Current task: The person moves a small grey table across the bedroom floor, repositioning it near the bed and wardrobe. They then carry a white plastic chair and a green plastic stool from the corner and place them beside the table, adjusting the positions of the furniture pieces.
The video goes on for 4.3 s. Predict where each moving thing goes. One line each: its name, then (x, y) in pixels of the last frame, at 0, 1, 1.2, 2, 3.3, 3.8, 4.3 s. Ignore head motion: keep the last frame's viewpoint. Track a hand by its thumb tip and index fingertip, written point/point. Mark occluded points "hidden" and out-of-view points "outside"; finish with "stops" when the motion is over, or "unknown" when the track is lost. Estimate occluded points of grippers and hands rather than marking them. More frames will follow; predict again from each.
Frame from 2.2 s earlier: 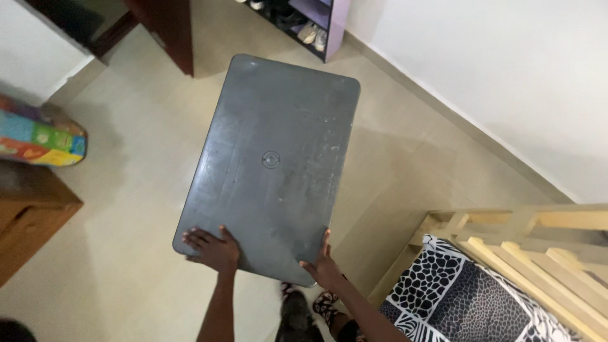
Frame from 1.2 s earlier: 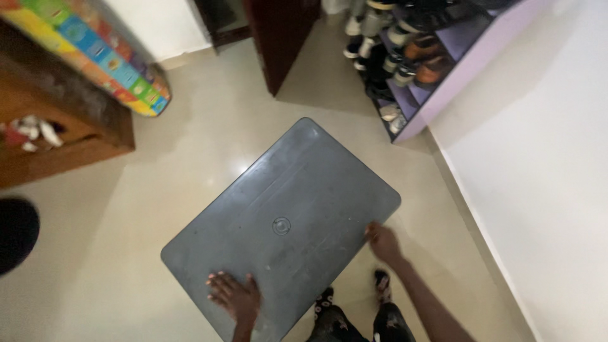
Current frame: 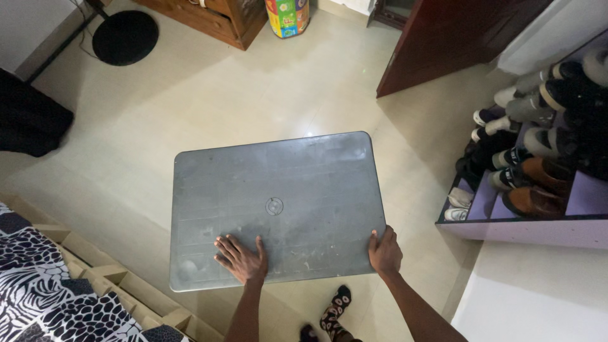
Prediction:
small grey plastic table: (275, 206) (273, 200) (272, 199) (265, 194) (227, 186) (198, 169) (210, 162)
left hand: (258, 237)/(225, 235) (259, 232)/(225, 230) (259, 232)/(225, 230) (246, 223)/(212, 216) (232, 261)/(225, 270) (195, 239)/(202, 254) (209, 230)/(215, 243)
right hand: (373, 232)/(387, 228) (372, 224)/(386, 221) (370, 224)/(384, 218) (361, 233)/(374, 229) (327, 158)/(336, 162) (293, 146)/(309, 150) (298, 140)/(315, 143)

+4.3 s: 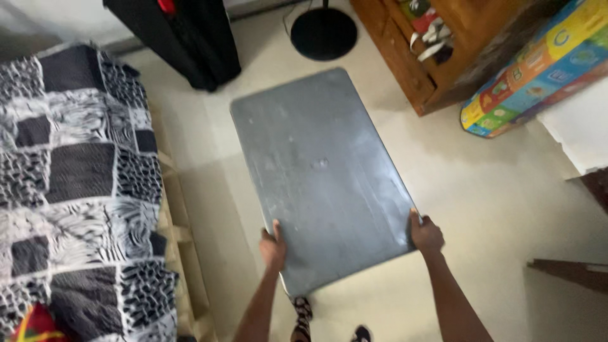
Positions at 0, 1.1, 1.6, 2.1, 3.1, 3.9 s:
small grey plastic table: (320, 165) (299, 172) (290, 170) (284, 160) (270, 169) (280, 181)
left hand: (278, 221)/(271, 231) (258, 232)/(250, 247) (264, 262)/(242, 280) (280, 264)/(285, 270) (333, 250)/(330, 254) (325, 275)/(325, 279)
right hand: (411, 207)/(420, 217) (386, 217)/(388, 224) (375, 211)/(377, 216) (365, 198)/(368, 204) (328, 156)/(338, 144) (325, 151)/(331, 150)

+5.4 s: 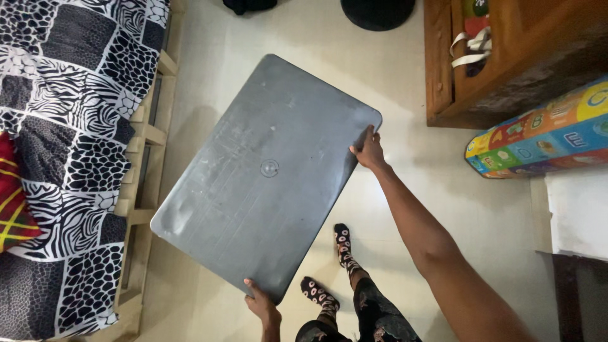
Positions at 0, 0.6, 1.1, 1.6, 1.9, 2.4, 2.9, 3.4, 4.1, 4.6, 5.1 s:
small grey plastic table: (269, 168) (276, 131) (277, 125) (278, 122) (273, 109) (277, 100) (287, 97) (290, 88) (305, 91) stops
left hand: (246, 278)/(256, 285) (288, 251)/(297, 261) (306, 245)/(312, 259) (308, 241)/(316, 253) (315, 215)/(320, 225) (233, 201)/(199, 203) (249, 191)/(210, 176) (254, 184)/(229, 178) (257, 201)/(248, 174) (289, 168)/(295, 140) (272, 142)/(284, 123)
right hand: (346, 145)/(373, 117) (341, 104)/(360, 81) (334, 100)/(352, 70) (332, 142)/(355, 126) (326, 118)/(348, 104) (333, 186)/(346, 175) (342, 178)/(364, 159) (355, 178)/(377, 159) (293, 195)/(331, 181) (286, 203)/(329, 191) (292, 197)/(334, 200)

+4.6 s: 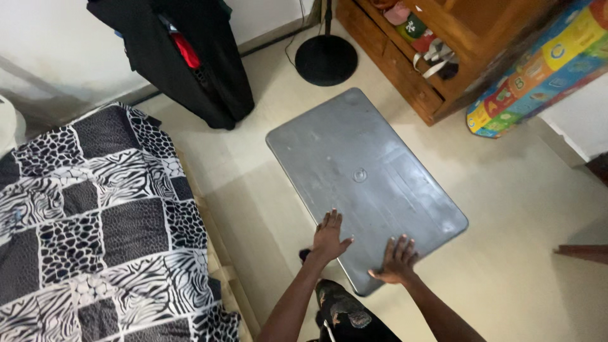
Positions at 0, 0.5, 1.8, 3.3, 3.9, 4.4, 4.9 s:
white plastic chair: (8, 125) (8, 125) (8, 125) (8, 125) outside outside outside
left hand: (351, 240)/(339, 214) (321, 226)/(318, 204) (162, 118)/(137, 119) (25, 81)/outside (5, 106)/outside outside outside
right hand: (367, 271)/(392, 236) (368, 262)/(403, 242) (184, 125)/(185, 112) (41, 93)/(25, 87) outside (9, 94)/(16, 99) (2, 90)/(11, 93)

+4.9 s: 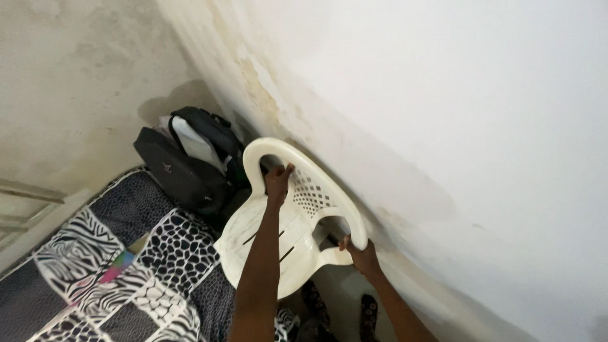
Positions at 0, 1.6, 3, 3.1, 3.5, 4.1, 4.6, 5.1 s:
white plastic chair: (293, 220) outside outside outside outside outside outside outside
right hand: (345, 236)/(344, 242) outside outside outside outside unknown

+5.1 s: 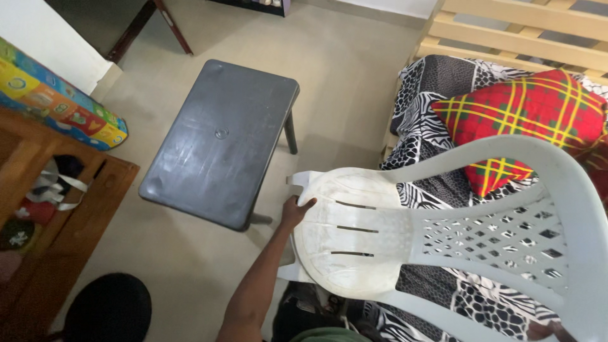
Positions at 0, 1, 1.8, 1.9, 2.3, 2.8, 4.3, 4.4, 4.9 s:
white plastic chair: (404, 236) (365, 196) (351, 189) (350, 188) (347, 187) (348, 187) (344, 178) stops
left hand: (321, 196)/(308, 197) (305, 177)/(293, 168) (319, 201)/(309, 194) (317, 208)/(309, 206) (344, 220)/(342, 228) (375, 220)/(368, 221) (364, 204)/(369, 206) (362, 206)/(367, 208) (359, 212)/(363, 216)
right hand: (543, 291)/(549, 281) (441, 261)/(437, 251) (412, 232)/(411, 235) (407, 225)/(405, 227) (404, 182)/(418, 180) (397, 169)/(409, 166) (389, 154)/(398, 151) (387, 155)/(398, 152) (385, 158)/(398, 153)

